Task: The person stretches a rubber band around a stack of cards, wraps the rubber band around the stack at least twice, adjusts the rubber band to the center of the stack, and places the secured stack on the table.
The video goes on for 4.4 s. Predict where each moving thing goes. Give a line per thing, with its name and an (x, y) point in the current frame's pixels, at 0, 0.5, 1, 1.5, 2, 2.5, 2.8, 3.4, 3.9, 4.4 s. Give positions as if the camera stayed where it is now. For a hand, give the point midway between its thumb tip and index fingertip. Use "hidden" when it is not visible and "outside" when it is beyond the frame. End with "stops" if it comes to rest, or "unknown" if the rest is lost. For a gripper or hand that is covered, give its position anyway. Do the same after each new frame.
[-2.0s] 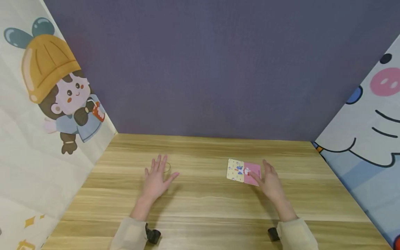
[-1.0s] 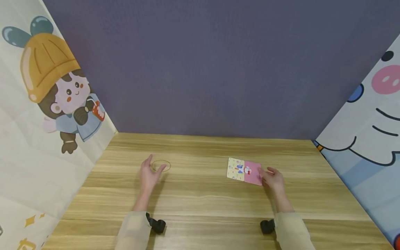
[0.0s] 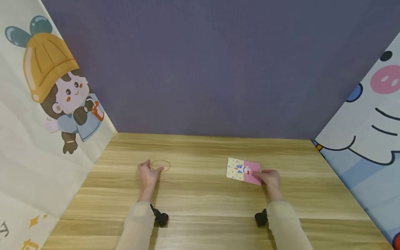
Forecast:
pink and yellow stack of cards: (244, 171) (244, 171) (243, 171) (243, 170) (243, 169) (240, 166) (241, 164) (239, 166) (234, 167) (231, 168)
yellow rubber band: (161, 165) (162, 165) (164, 165) (164, 165) (164, 167) (165, 167) (165, 167) (169, 170) (177, 173) (188, 177)
left hand: (156, 165) (158, 167) (160, 169) (160, 169) (160, 169) (159, 169) (159, 168) (166, 165) (180, 167) (192, 172)
right hand: (261, 175) (259, 176) (259, 176) (260, 175) (260, 170) (257, 167) (258, 166) (257, 168) (253, 169) (250, 171)

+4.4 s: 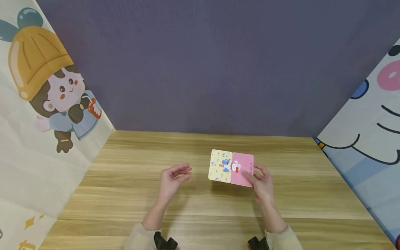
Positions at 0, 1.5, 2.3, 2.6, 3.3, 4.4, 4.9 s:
pink and yellow stack of cards: (231, 167) (225, 170) (222, 177) (220, 180) (221, 182) stops
yellow rubber band: (186, 178) (210, 175) (207, 176) (206, 176) (204, 179) (208, 179) (207, 178)
left hand: (190, 172) (210, 166) (206, 149) (204, 141) (213, 142) (223, 150) (221, 148)
right hand: (251, 170) (244, 173) (240, 175) (237, 178) (238, 181) stops

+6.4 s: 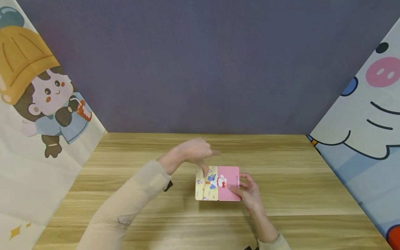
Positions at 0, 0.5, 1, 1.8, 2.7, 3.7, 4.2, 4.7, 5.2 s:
pink and yellow stack of cards: (218, 183) (221, 178) (224, 174) (227, 172) (231, 170) (235, 171) (232, 172) (226, 176) (228, 172)
yellow rubber band: (204, 185) (206, 178) (208, 173) (210, 173) (214, 168) (217, 168) (214, 171) (209, 175) (212, 170)
left hand: (216, 167) (213, 170) (213, 170) (217, 168) (219, 167) (220, 167) (222, 169) (216, 176) (215, 172)
right hand: (235, 183) (238, 181) (240, 178) (243, 176) (249, 175) (253, 176) (251, 177) stops

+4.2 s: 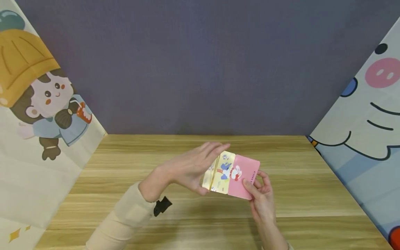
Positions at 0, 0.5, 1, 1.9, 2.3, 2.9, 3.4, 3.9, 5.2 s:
pink and yellow stack of cards: (232, 174) (226, 177) (228, 174) (226, 160) (224, 155) (221, 152) (219, 153) (217, 153) (212, 155)
yellow rubber band: (214, 172) (209, 177) (212, 171) (210, 158) (210, 153) (207, 150) (204, 151) (202, 151) (198, 153)
left hand: (222, 170) (216, 177) (214, 173) (203, 162) (202, 165) (205, 170) (204, 171) (200, 170) (198, 172)
right hand: (251, 178) (246, 179) (248, 177) (247, 165) (246, 158) (243, 155) (241, 155) (236, 157) (235, 159)

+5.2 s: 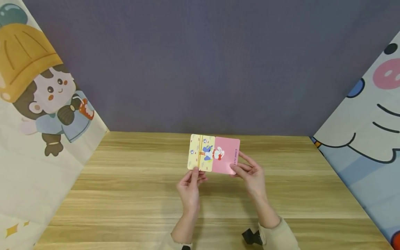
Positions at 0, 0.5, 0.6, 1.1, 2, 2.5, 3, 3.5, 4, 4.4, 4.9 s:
pink and yellow stack of cards: (214, 154) (214, 155) (213, 155) (210, 156) (209, 158) (213, 156) (212, 157) (212, 157) (214, 159) (216, 162) (215, 165)
yellow rubber band: (199, 152) (201, 153) (201, 153) (199, 155) (201, 157) (203, 155) (204, 155) (203, 156) (205, 158) (207, 161) (206, 165)
left hand: (199, 171) (207, 173) (208, 173) (205, 174) (211, 176) (204, 175) (210, 175) (205, 175) (196, 174) (190, 168) (185, 155)
right hand: (237, 159) (239, 163) (239, 163) (235, 164) (235, 166) (237, 165) (237, 165) (237, 165) (238, 165) (243, 169) (241, 171)

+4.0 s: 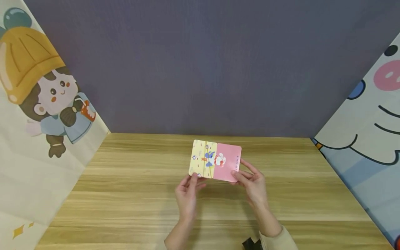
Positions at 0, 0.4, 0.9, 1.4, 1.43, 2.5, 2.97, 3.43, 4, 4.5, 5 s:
pink and yellow stack of cards: (215, 160) (217, 163) (216, 167) (215, 168) (215, 168) (210, 173) (212, 172) (212, 174) (212, 173) (209, 177) (210, 173)
yellow rubber band: (206, 159) (208, 163) (207, 166) (206, 168) (206, 168) (205, 174) (206, 173) (207, 175) (207, 174) (206, 179) (208, 174)
left hand: (197, 176) (191, 170) (187, 157) (195, 149) (196, 150) (210, 160) (207, 158) (210, 161) (212, 159) (214, 164) (211, 156)
right hand: (238, 166) (244, 170) (241, 173) (241, 173) (241, 174) (233, 176) (235, 176) (235, 177) (235, 176) (233, 178) (235, 176)

